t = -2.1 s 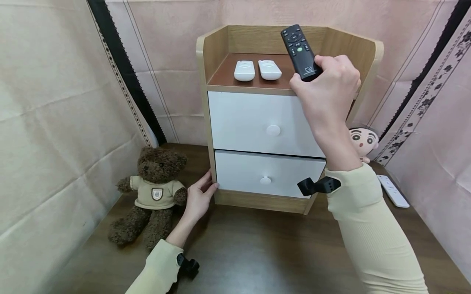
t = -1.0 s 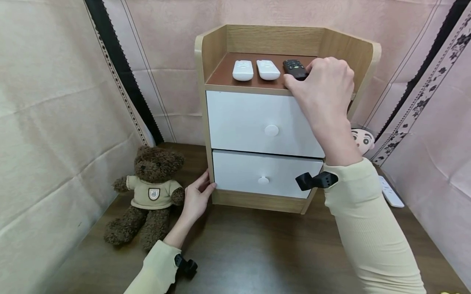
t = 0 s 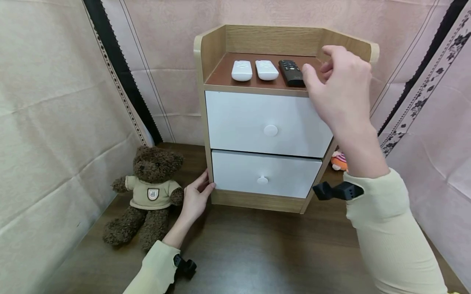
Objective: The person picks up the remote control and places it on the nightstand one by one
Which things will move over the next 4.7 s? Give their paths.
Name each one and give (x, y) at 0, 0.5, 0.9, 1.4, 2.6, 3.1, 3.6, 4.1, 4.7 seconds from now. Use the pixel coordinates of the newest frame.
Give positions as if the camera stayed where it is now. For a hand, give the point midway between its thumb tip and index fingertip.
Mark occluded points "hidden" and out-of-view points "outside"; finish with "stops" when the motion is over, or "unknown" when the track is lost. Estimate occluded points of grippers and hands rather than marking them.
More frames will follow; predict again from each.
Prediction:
right hand: (313, 56) (396, 61) (442, 97) (443, 146) (399, 201) (395, 202) (393, 201) (393, 204) (391, 197)

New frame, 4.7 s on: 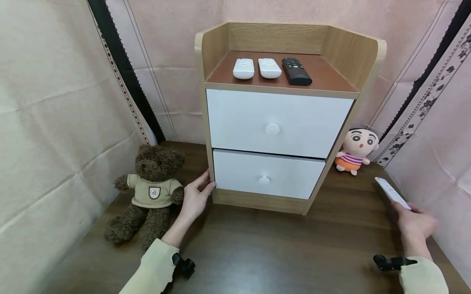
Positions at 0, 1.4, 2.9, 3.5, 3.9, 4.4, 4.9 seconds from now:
slim white remote control: (392, 194) (416, 125) (368, 75) (340, 62) (333, 58) (330, 65) (328, 72)
right hand: (396, 199) (427, 147) (384, 104) (349, 82) (338, 74) (328, 74) (326, 75)

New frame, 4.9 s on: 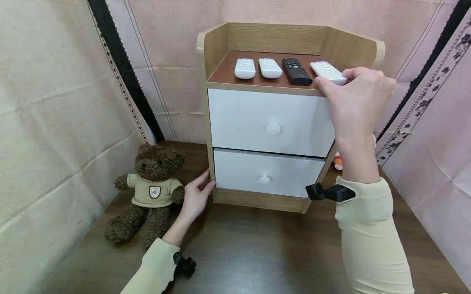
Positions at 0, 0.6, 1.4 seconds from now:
right hand: (326, 75) (327, 74) (339, 77)

